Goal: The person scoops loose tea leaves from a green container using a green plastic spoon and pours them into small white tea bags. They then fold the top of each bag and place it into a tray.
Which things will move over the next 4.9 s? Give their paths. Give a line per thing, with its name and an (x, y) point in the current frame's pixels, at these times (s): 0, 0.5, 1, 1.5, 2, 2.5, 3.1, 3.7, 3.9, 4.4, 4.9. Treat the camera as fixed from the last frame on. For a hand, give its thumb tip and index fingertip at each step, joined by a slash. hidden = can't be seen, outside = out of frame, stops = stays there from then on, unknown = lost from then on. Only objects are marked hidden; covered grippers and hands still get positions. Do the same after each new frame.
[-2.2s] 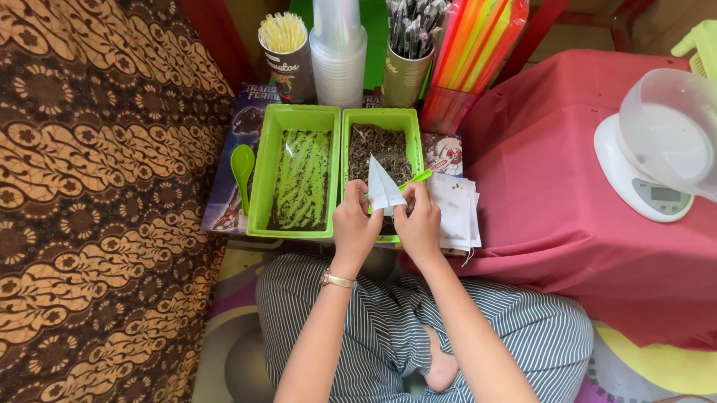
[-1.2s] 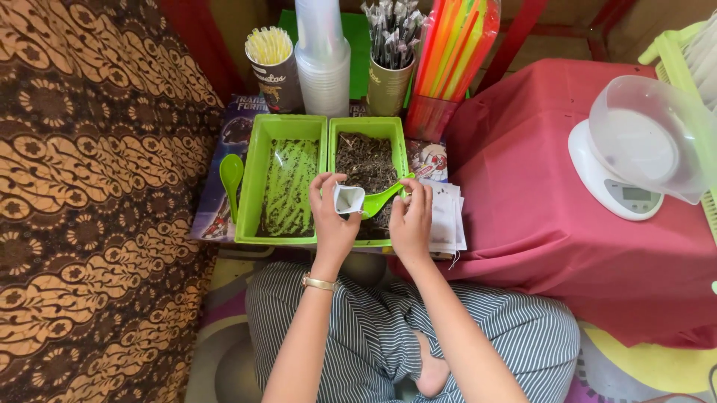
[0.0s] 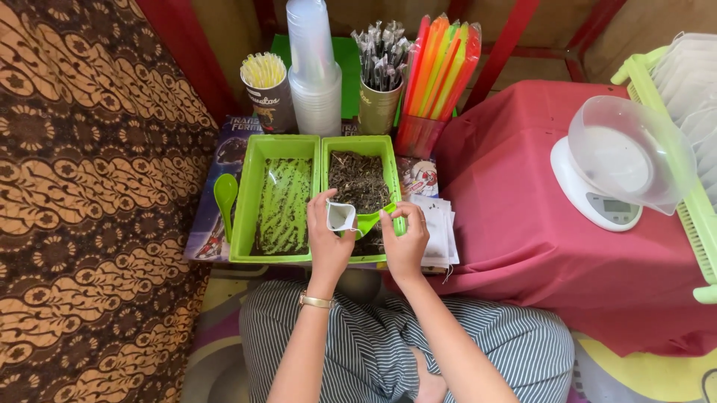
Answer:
green plastic spoon: (376, 217) (376, 211) (371, 209) (371, 217) (377, 212) (381, 213) (392, 200) (377, 207) (375, 208) (372, 210) (368, 210)
left hand: (353, 217)/(336, 189) (356, 224)/(341, 190) (351, 222)/(332, 189) (352, 220)/(327, 190) (351, 221)/(329, 189) (354, 223)/(329, 188) (365, 226)/(337, 190) stops
right hand: (381, 211)/(393, 219) (385, 207)/(378, 202) (382, 208)/(374, 208) (381, 207)/(375, 211) (392, 204)/(386, 208) (395, 206)/(389, 207) (431, 210)/(419, 206) (416, 217)/(403, 217) (413, 219)/(400, 219) (405, 228)/(392, 225) (394, 238)/(382, 230)

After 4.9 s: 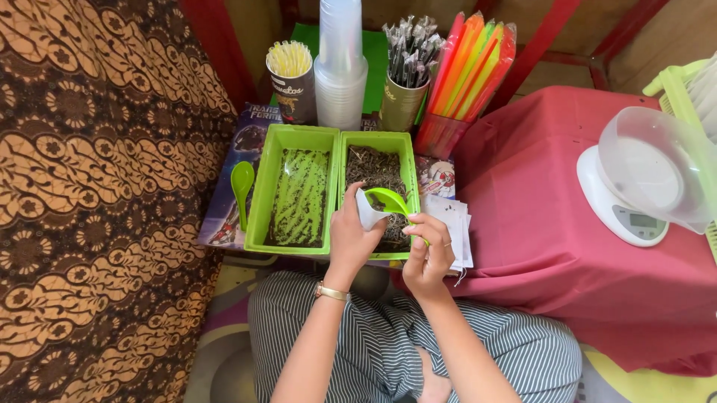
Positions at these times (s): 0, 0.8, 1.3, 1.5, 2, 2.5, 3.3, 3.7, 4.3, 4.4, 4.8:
white tea bag: (369, 212) (369, 209) (367, 209) (364, 208) (380, 199) (380, 198) (384, 201) (378, 201) (389, 196) stops
green plastic spoon: (401, 207) (400, 203) (400, 197) (410, 192) stops
left hand: (385, 219)/(362, 185) (381, 214)/(363, 195) (381, 213)/(361, 202) (383, 214)/(358, 200) (390, 225)/(361, 193) (382, 220)/(376, 213) (383, 221)/(374, 216) (372, 215)/(377, 209) (354, 213)/(363, 184) (366, 216)/(368, 189) (369, 216)/(368, 190)
right hand: (420, 237)/(406, 228) (406, 207)/(412, 191) (405, 209)/(419, 186) (382, 226)/(377, 208) (391, 212)/(392, 212) (385, 222)/(390, 203) (393, 217)/(399, 196) (396, 211)/(394, 201) (404, 206)/(400, 202) (402, 206)/(398, 201) (394, 218)/(396, 196)

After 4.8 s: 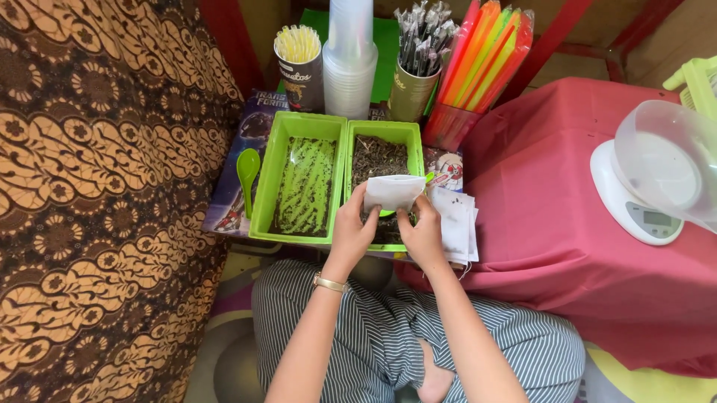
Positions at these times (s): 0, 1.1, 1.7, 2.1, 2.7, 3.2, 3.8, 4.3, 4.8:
left hand: (376, 209)/(375, 182) (374, 209)/(376, 195) (380, 212)/(377, 185) (383, 216)/(381, 196) (384, 215)/(384, 200) (378, 211)/(382, 197) (379, 216)/(382, 197) (382, 214)/(378, 188) (374, 213)/(374, 184)
right hand: (401, 211)/(403, 189) (394, 213)/(395, 192) (397, 212)/(400, 192) (394, 214)/(397, 194) (392, 216)/(392, 198) (386, 218)/(390, 199) (391, 219)/(391, 197) (396, 212)/(393, 194) (397, 212)/(398, 194)

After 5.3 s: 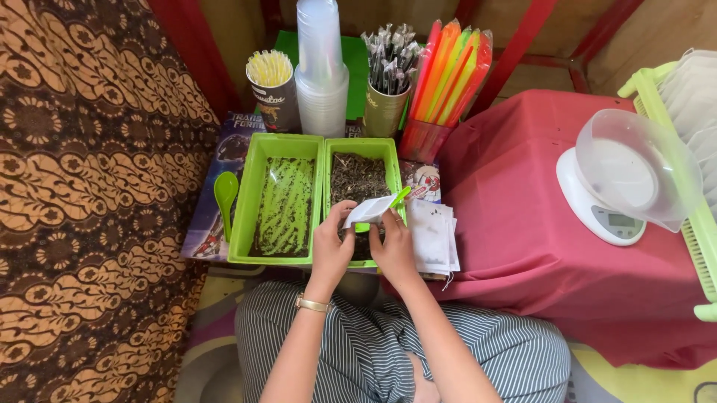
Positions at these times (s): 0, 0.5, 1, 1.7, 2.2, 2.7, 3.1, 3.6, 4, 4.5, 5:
white tea bag: (369, 212) (366, 211) (369, 209) (366, 210) (368, 213) (367, 217) (366, 218) (363, 233) (366, 231) (366, 230) (364, 220)
left hand: (351, 226)/(355, 203) (350, 223)/(351, 200) (355, 223)/(359, 219) (370, 232)/(365, 215) (366, 228)/(363, 212) (365, 226)/(363, 226) (362, 229)/(356, 232) (352, 235)/(364, 211) (359, 241)/(375, 216) (365, 240)/(374, 207) (357, 229)/(365, 215)
right hand: (376, 226)/(376, 203) (376, 224)/(374, 207) (377, 223)/(374, 218) (373, 216)/(370, 214) (383, 212)/(383, 198) (378, 214)/(375, 214) (379, 223)/(374, 224) (383, 236)/(373, 245) (392, 244)/(371, 239) (387, 243)/(381, 246) (396, 222)/(385, 206)

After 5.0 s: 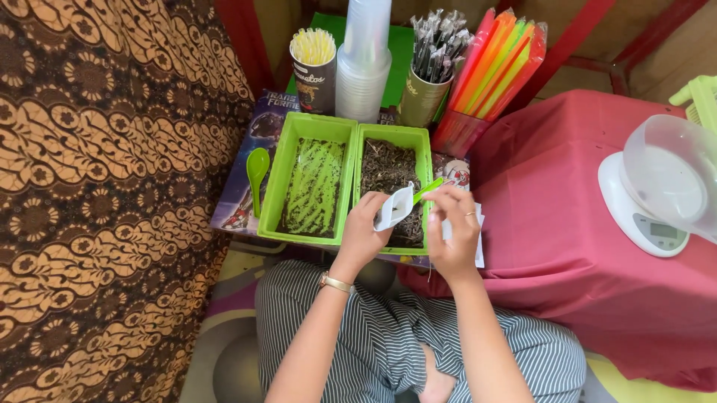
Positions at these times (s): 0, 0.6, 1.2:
white tea bag: (394, 208) (379, 198) (364, 195)
left hand: (387, 217)/(396, 203) (381, 205)/(385, 199) (370, 195)/(374, 192)
right hand: (431, 213)/(421, 196) (427, 195)/(436, 179) (407, 201)/(408, 196)

